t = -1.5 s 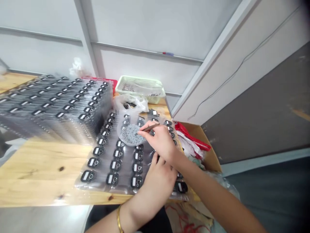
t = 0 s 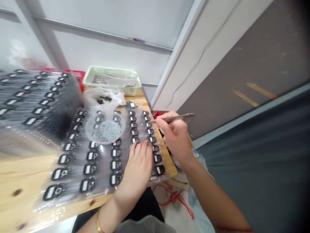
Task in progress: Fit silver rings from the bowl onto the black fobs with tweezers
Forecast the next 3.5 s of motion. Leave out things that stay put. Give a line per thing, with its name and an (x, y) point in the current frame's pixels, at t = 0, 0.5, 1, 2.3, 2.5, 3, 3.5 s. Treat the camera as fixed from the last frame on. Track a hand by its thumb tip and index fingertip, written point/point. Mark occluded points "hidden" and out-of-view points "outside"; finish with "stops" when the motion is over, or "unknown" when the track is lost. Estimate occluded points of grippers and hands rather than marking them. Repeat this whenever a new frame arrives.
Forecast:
metal tweezers: (173, 118) (173, 133) (167, 132) stops
left hand: (149, 154)/(152, 146) (152, 155)/(154, 148) (151, 155)/(153, 152) stops
right hand: (157, 118)/(157, 121) (163, 132)/(165, 135) (160, 134)/(159, 136) stops

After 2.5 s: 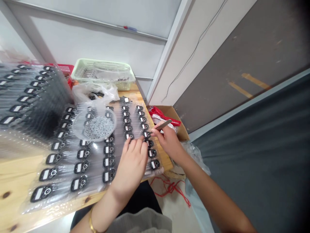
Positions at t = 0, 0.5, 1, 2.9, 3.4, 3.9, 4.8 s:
metal tweezers: (161, 126) (160, 127) (160, 126) (167, 160) hidden hidden (204, 177)
clear bowl of silver rings: (95, 123) (95, 123) (95, 123) (95, 123) (114, 155) (114, 156) (108, 164)
clear tray of black fobs: (100, 148) (100, 148) (100, 148) (111, 148) (112, 149) stops
left hand: (144, 151)/(147, 148) (144, 152)/(147, 148) (144, 151)/(147, 148) outside/(2, 170) (29, 175)/(58, 161) (28, 194)/(57, 171) (32, 189)/(55, 174)
right hand: (152, 129)/(153, 130) (152, 129)/(153, 131) (152, 129)/(153, 130) (164, 156)/(162, 150) unknown

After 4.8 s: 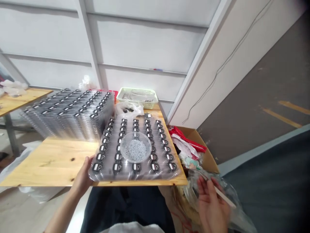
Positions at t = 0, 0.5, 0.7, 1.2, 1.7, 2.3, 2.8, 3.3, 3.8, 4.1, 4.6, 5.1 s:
metal tweezers: (218, 191) (157, 149) (147, 146) (151, 145) (148, 146) (145, 146) (157, 128) (126, 119) (119, 121) (117, 122) stops
clear bowl of silver rings: (136, 148) (136, 148) (136, 148) (136, 148) (136, 148) (135, 148) (132, 151) (128, 155) stops
right hand: (208, 180)/(211, 179) (147, 153)/(143, 146) (141, 146)/(137, 144) (144, 147)/(143, 144) (141, 145)/(139, 144) (139, 145)/(136, 144) (148, 131)/(150, 130) (118, 124)/(119, 125) (112, 126)/(113, 127) (110, 127)/(112, 128) stops

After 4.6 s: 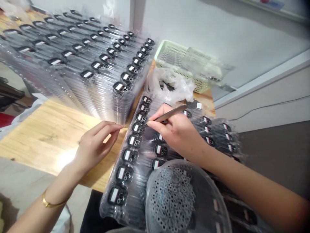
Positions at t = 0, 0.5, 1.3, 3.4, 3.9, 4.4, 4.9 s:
metal tweezers: (166, 116) (166, 117) (166, 119) outside outside (232, 174) (207, 136)
right hand: (147, 121)/(151, 124) (145, 124)/(149, 126) (147, 125)/(150, 128) (224, 228)/outside (224, 225)/outside unknown

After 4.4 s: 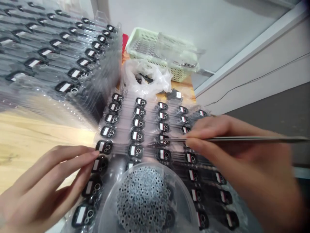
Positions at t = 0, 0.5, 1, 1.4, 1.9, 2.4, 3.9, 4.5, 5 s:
metal tweezers: (195, 170) (174, 131) (173, 134) (172, 134) (172, 142) (170, 150) hidden outside (289, 167)
left hand: (83, 163)/(95, 156) (85, 165)/(98, 154) (86, 165)/(100, 155) (89, 164)/(103, 153) (130, 147)/(137, 134) (135, 148)/(140, 136) (132, 149)/(139, 137) (125, 152)/(133, 140) (146, 145)/(151, 135)

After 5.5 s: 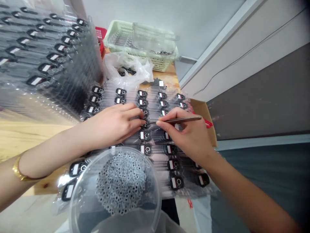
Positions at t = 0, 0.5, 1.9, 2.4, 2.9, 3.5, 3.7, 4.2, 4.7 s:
metal tweezers: (175, 120) (173, 123) (181, 194) (178, 189) (231, 111) (202, 113) (201, 113) (202, 113) (291, 144)
left hand: (141, 128)/(143, 124) (142, 130)/(141, 129) (141, 134)/(145, 126) (141, 132)/(143, 129) (146, 123)/(151, 117) (168, 129)/(170, 125) (168, 129)/(170, 125) (168, 129)/(171, 127) (167, 131)/(166, 128)
right hand: (157, 121)/(160, 123) (157, 123)/(159, 126) (154, 188)/(160, 201) (150, 185)/(157, 196) (207, 110)/(209, 121) (188, 114)/(193, 119) (187, 114)/(192, 119) (186, 115)/(189, 118) (213, 150)/(229, 152)

